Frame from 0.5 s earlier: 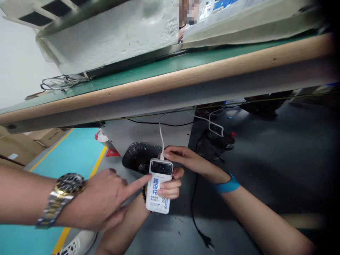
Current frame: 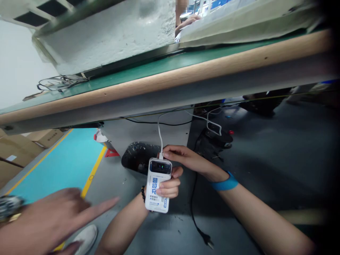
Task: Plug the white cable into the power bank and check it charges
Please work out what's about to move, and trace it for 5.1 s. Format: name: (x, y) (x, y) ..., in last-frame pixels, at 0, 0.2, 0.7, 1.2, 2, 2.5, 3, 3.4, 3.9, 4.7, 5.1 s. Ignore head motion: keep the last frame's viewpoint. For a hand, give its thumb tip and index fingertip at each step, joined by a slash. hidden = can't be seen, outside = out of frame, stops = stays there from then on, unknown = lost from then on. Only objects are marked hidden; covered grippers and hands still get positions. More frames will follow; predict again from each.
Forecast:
white power bank with blue lettering: hidden (158, 186) (159, 185) (159, 185) (160, 184) (160, 184) (161, 184) (168, 177) (173, 166) stops
white charging cable: (159, 129) (159, 129) (159, 129) (159, 129) (159, 130) (159, 129) (160, 129) (165, 126) (178, 127) (181, 128) (181, 127)
right hand: (164, 155)/(161, 159) (164, 156)/(161, 159) (163, 155)/(161, 159) (165, 162)/(164, 161) (166, 166)/(164, 162) (166, 160)/(164, 161) (165, 166)/(164, 161) (171, 160)/(168, 149) (179, 149)/(178, 140) (182, 149)/(179, 145) (182, 149)/(180, 147)

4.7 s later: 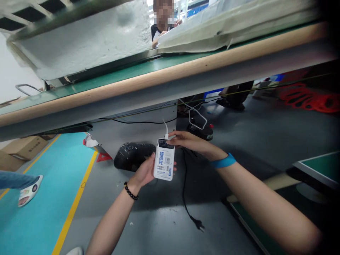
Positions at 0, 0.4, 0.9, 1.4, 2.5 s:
white charging cable: (166, 124) (166, 124) (166, 124) (178, 120) (217, 145)
left hand: (154, 152)/(171, 156) (154, 151)/(170, 154) (154, 151)/(169, 155) (169, 167)/(169, 162) unknown
right hand: (168, 143)/(166, 140) (167, 143)/(166, 142) (167, 143)/(166, 141) (178, 141)/(187, 145) (174, 165)/(173, 160)

